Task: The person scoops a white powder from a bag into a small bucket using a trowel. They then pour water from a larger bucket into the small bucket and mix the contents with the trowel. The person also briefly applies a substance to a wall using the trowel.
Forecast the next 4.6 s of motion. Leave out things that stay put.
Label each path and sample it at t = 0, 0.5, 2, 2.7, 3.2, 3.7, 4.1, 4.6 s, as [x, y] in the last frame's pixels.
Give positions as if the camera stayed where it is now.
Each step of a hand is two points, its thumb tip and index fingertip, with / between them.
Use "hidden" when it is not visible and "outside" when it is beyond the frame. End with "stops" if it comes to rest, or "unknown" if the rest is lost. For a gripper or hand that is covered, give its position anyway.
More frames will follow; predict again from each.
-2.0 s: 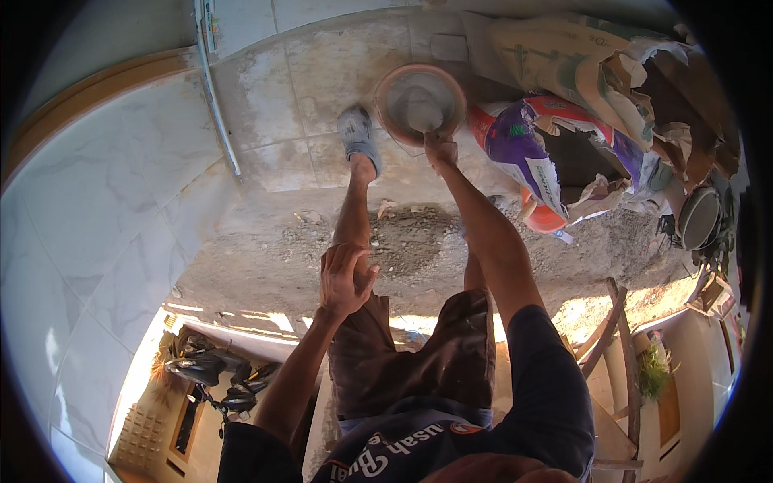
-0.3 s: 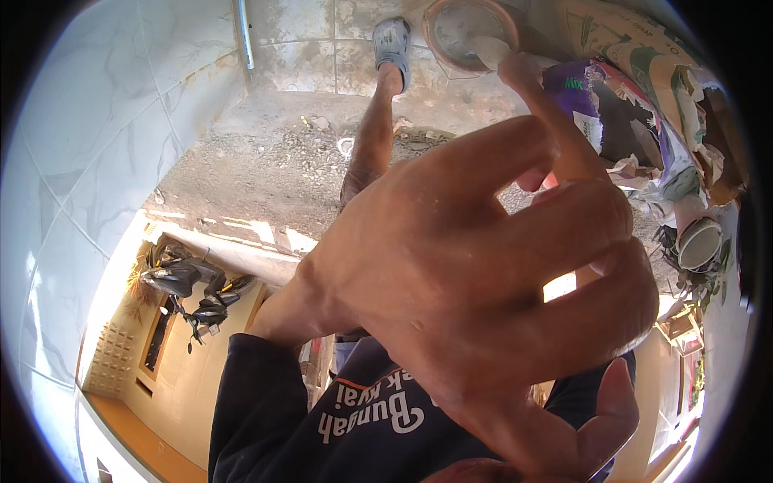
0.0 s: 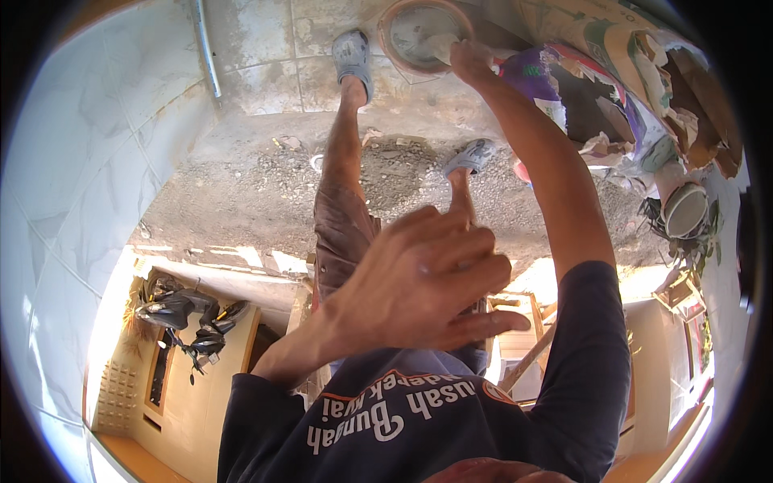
metal trowel: [443, 48] [432, 45] hidden hidden hidden [544, 79] [574, 94] [598, 128]
left hand: [506, 324]/[481, 287] [548, 383]/[548, 370] [372, 182]/[360, 165] [365, 174]/[354, 159] [365, 172]/[355, 157] [370, 168]/[360, 154] stops
right hand: [454, 55]/[458, 54] [450, 64]/[449, 55] [567, 94]/[570, 95] [564, 88]/[564, 92] [555, 90]/[557, 95] [559, 99]/[561, 99] [594, 132]/[595, 127] [616, 177]/[618, 167]

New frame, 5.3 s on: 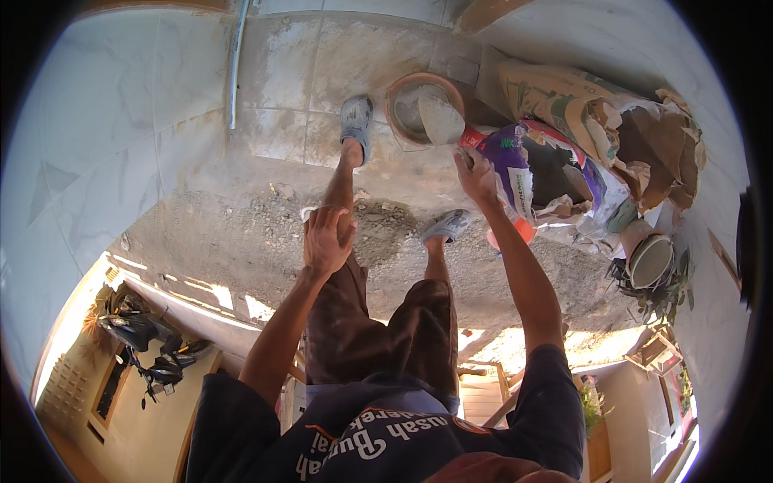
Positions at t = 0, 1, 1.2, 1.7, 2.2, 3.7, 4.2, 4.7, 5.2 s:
metal trowel: [442, 121] [420, 121] [422, 115] [419, 122] [417, 119] [549, 172] hidden hidden hidden
left hand: [353, 225]/[344, 210] [351, 224]/[343, 207] [350, 225]/[343, 208] [350, 224]/[344, 211] [348, 224]/[346, 212] [369, 222]/[362, 208] stops
right hand: [456, 154]/[462, 152] [426, 138]/[435, 140] [418, 129]/[425, 132] [415, 133]/[409, 143] [411, 130]/[406, 139] [563, 191]/[564, 188] [546, 178]/[551, 175] [536, 171]/[535, 170] [543, 169]/[545, 171]

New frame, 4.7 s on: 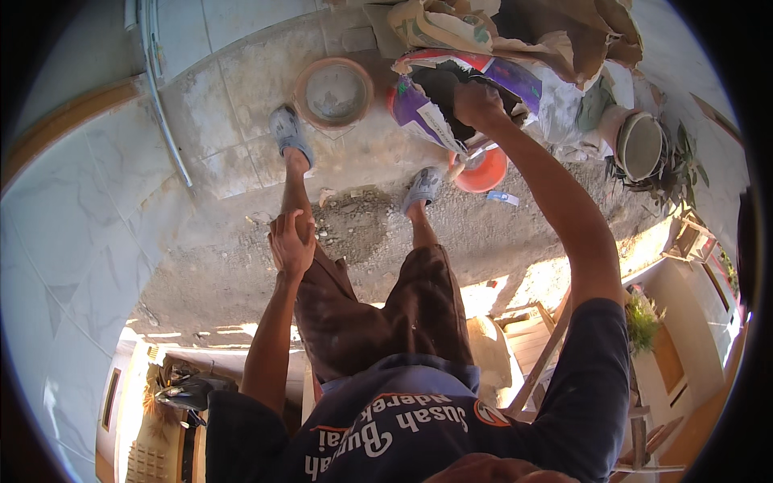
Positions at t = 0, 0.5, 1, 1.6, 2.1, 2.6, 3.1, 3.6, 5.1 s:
metal trowel: hidden hidden hidden [442, 93] [451, 94] [469, 99] [469, 104] [362, 110] [342, 104]
left hand: [311, 222]/[300, 212] [309, 221]/[298, 211] [305, 223]/[293, 213] [309, 225]/[298, 214] [315, 220]/[305, 210] [313, 220]/[303, 211] [312, 223]/[300, 213] [302, 223]/[289, 214] [293, 231]/[281, 220]
right hand: [461, 102]/[462, 101] [475, 96]/[480, 98] [470, 96]/[473, 100] [458, 95]/[464, 97] [470, 104]/[480, 106] [504, 122]/[511, 119] [508, 129]/[519, 128] [395, 137]/[404, 131] [342, 113]/[348, 122]

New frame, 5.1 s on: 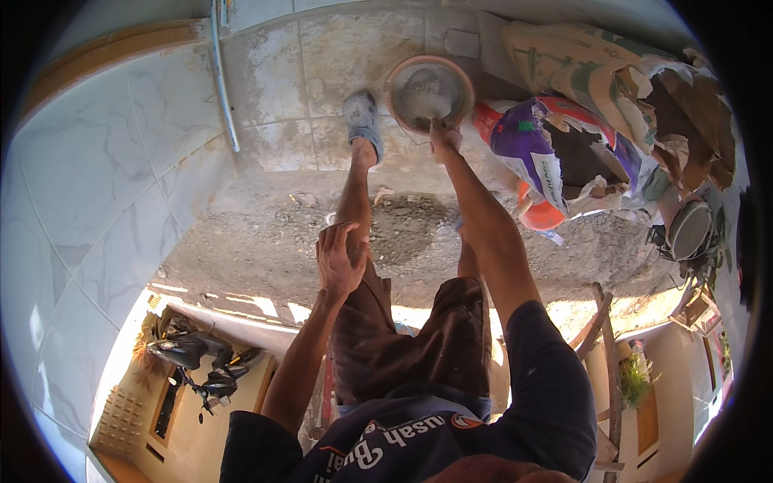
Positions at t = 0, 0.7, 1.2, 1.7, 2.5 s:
metal trowel: [430, 107] [444, 108] [433, 105] [430, 105] [454, 102]
right hand: [430, 117]/[432, 128] [444, 130]/[455, 132] [453, 128]/[456, 121] [441, 117]/[442, 116] [429, 114]/[431, 118]

